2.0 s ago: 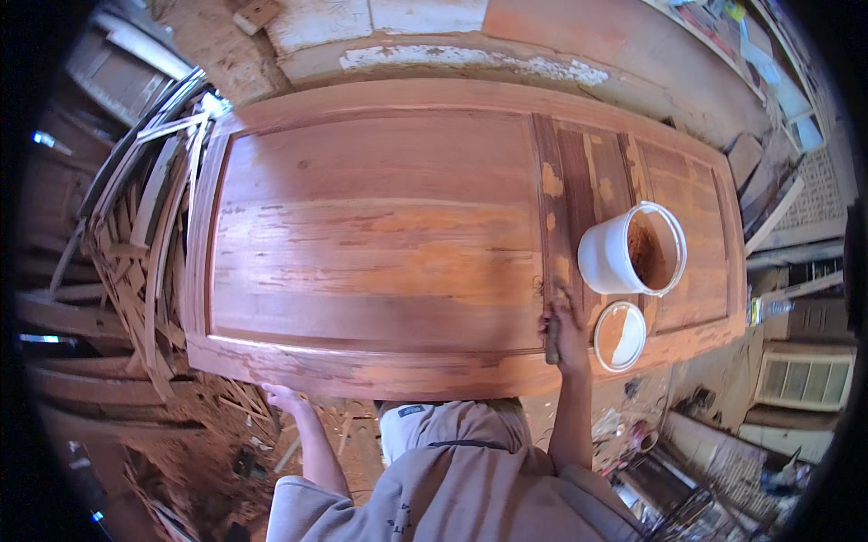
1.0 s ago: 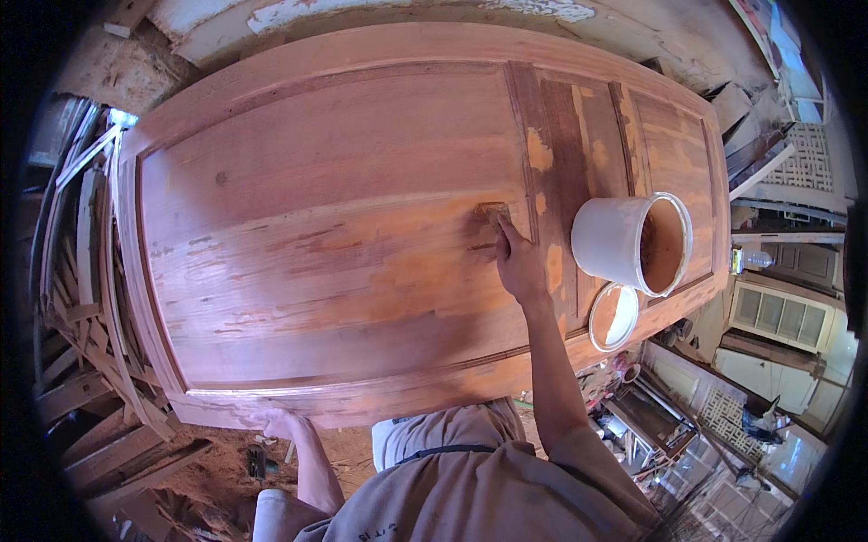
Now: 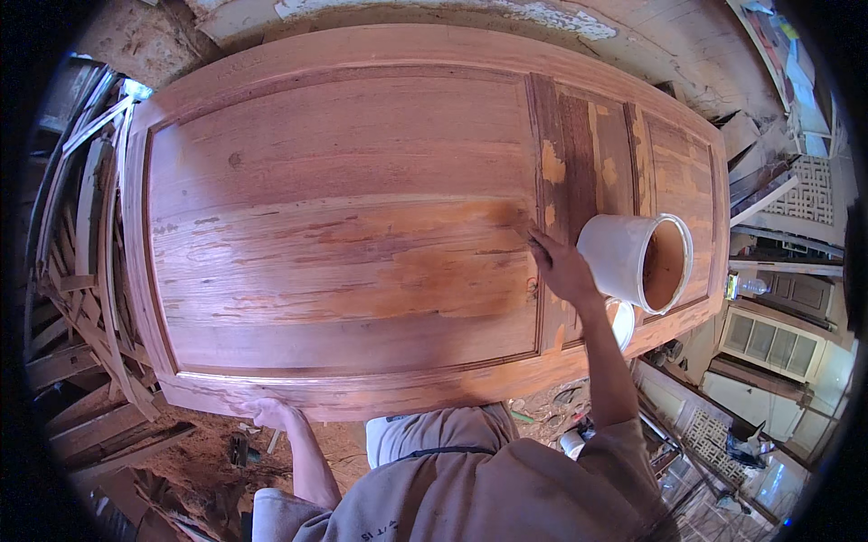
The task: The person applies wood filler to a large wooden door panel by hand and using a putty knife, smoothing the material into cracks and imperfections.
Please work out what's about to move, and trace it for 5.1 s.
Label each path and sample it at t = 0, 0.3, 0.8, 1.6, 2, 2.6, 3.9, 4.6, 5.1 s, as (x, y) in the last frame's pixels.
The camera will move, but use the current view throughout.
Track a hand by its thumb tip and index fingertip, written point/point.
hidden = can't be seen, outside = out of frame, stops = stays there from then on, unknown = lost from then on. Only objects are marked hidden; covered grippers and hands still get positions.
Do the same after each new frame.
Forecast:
putty knife: (529, 237) (516, 230) (529, 223) (513, 226) (519, 224) (532, 207) (494, 255) (492, 219) (472, 222)
right hand: (536, 250)/(532, 226) (515, 244)/(518, 221) (529, 221)/(528, 210) (513, 232)/(511, 223) (518, 231)/(522, 210) (535, 208)/(534, 198) (487, 256)/(491, 230) (489, 226)/(493, 205) (469, 228)/(477, 208)

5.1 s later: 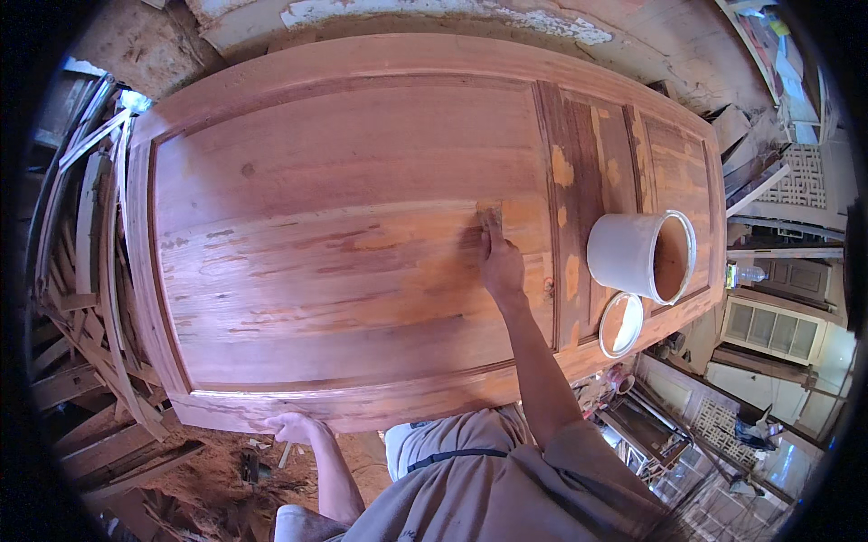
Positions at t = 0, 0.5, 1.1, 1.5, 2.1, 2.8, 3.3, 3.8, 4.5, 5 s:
putty knife: (490, 226) (470, 228) (454, 243) (481, 217) (511, 241) (449, 222) (436, 237) (420, 225) (396, 228) (483, 213)
left hand: (262, 419)/(284, 429) (263, 420)/(285, 427) (263, 423)/(285, 431) (265, 420)/(286, 428) (259, 438)/(277, 431) (231, 421)/(262, 429) (234, 416)/(265, 425) (230, 416)/(262, 421) (232, 420)/(260, 433) (231, 421)/(262, 432)
right hand: (487, 233)/(493, 213) (468, 243)/(475, 217) (456, 246)/(461, 224) (486, 227)/(476, 213) (503, 239)/(501, 214) (448, 234)/(453, 211) (430, 246)/(439, 218) (414, 237)/(422, 209) (400, 241)/(394, 215) (490, 222)/(482, 208)

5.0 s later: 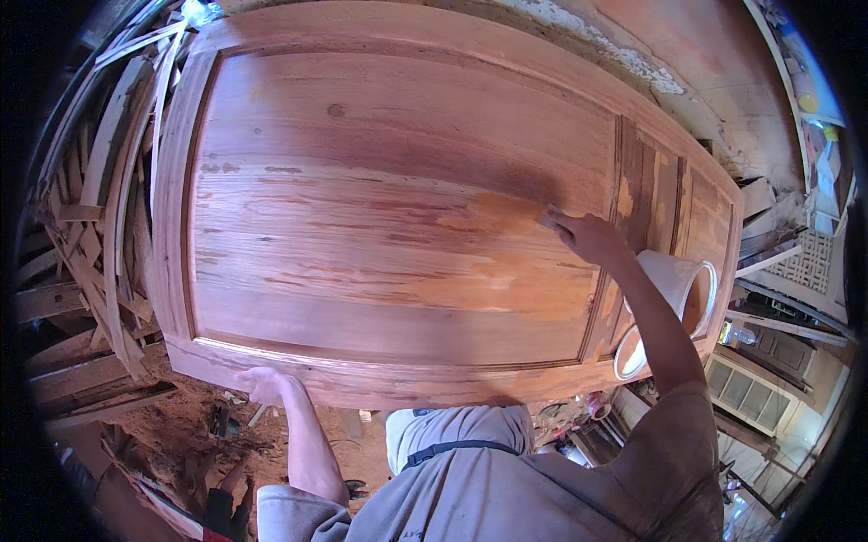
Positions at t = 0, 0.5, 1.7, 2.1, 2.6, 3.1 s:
putty knife: (553, 221) (537, 269) (455, 231) (453, 234) (438, 209) (429, 205)
right hand: (559, 231)/(552, 216) (532, 271)/(540, 248) (447, 240)/(463, 211) (442, 242)/(459, 214) (428, 234)/(443, 203) (436, 215)/(431, 190)

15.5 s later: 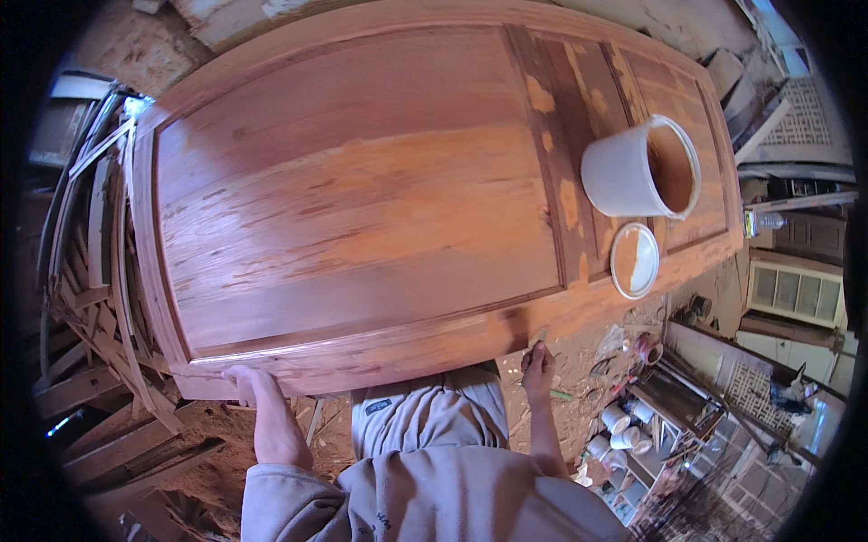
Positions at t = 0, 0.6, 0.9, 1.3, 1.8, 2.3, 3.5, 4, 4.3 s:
putty knife: (533, 355) (511, 340) (509, 348) (561, 354) (552, 332) (529, 327) (633, 154) (633, 146) (645, 148)
left hand: (219, 364)/(241, 385) (231, 409)/(249, 403) (323, 421)/(338, 423) (417, 396)/(418, 392) (374, 411)/(377, 411) (398, 363)/(398, 356) (433, 397)/(433, 394) (444, 388)/(443, 384) (445, 390)/(444, 386)
right hand: (540, 344)/(531, 360) (510, 342)/(503, 345) (507, 352)/(505, 355) (567, 357)/(561, 361) (554, 332)/(558, 321) (538, 325)/(539, 323) (648, 168)/(641, 160) (643, 162)/(635, 157) (658, 155)/(650, 147)

